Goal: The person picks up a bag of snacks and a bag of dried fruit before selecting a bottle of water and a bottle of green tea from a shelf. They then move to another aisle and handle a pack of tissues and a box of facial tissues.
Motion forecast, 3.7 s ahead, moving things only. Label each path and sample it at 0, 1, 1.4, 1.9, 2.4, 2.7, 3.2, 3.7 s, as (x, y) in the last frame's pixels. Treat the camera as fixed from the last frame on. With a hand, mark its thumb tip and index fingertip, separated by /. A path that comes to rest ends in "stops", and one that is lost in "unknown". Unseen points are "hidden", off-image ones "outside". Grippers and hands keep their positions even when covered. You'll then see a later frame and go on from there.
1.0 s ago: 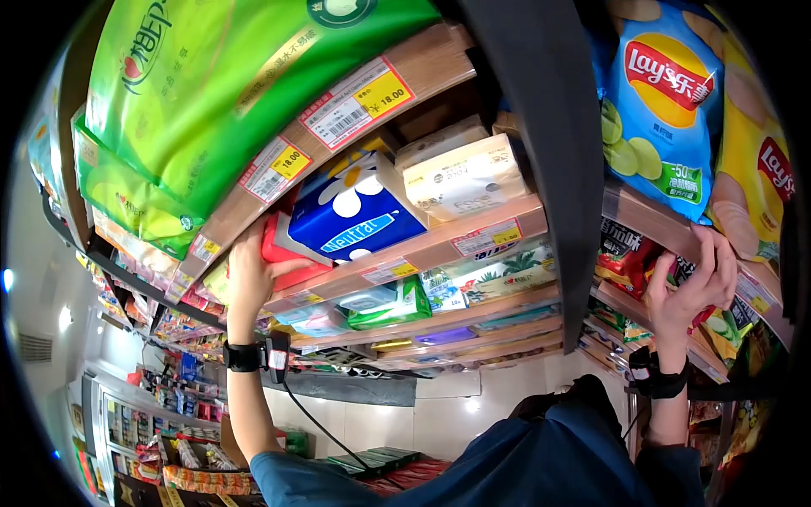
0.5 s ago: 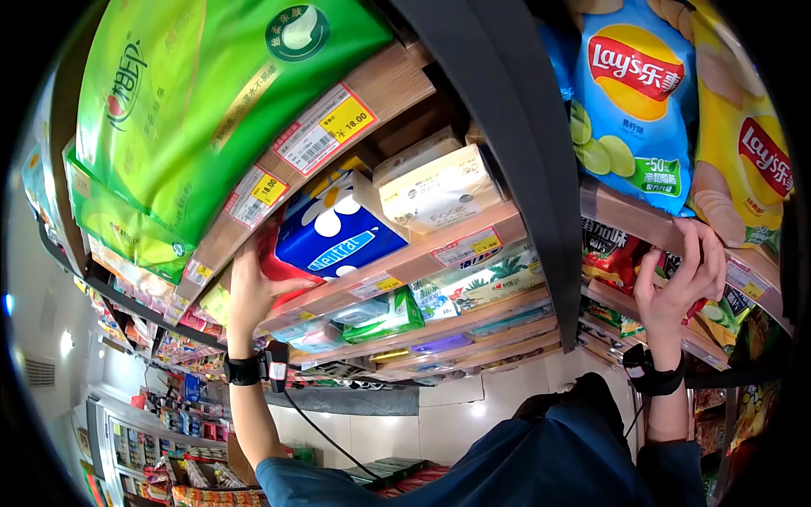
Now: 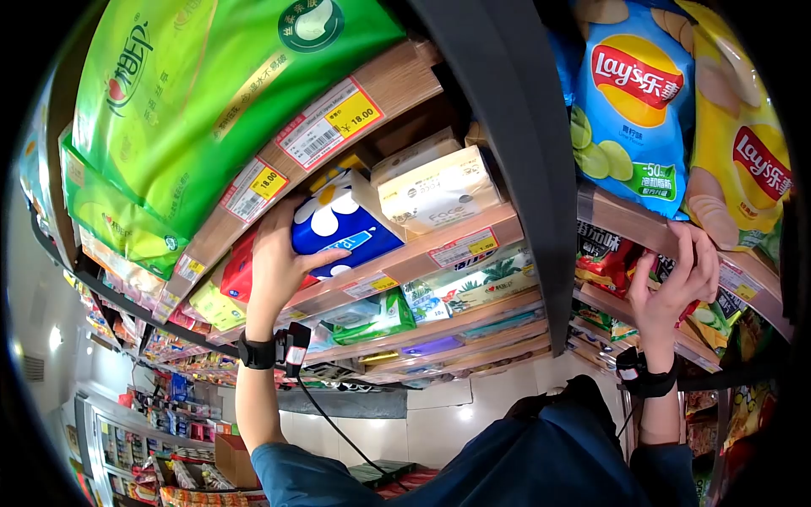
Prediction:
blue Neutral tissue pack with daisy print: (342, 226) (397, 376) (346, 315) (340, 232) (347, 218) (300, 221) stops
cream Face tissue pack: (438, 191) (438, 191) (438, 191) (438, 191) (438, 191) (438, 191) (434, 210) (470, 355)
left hand: (344, 253)/(304, 202) (364, 380)/(370, 363) (326, 330)/(290, 295) (332, 263)/(288, 222) (347, 243)/(307, 193) (420, 237)/(389, 177) (431, 246)/(391, 200) (426, 357)/(439, 333)

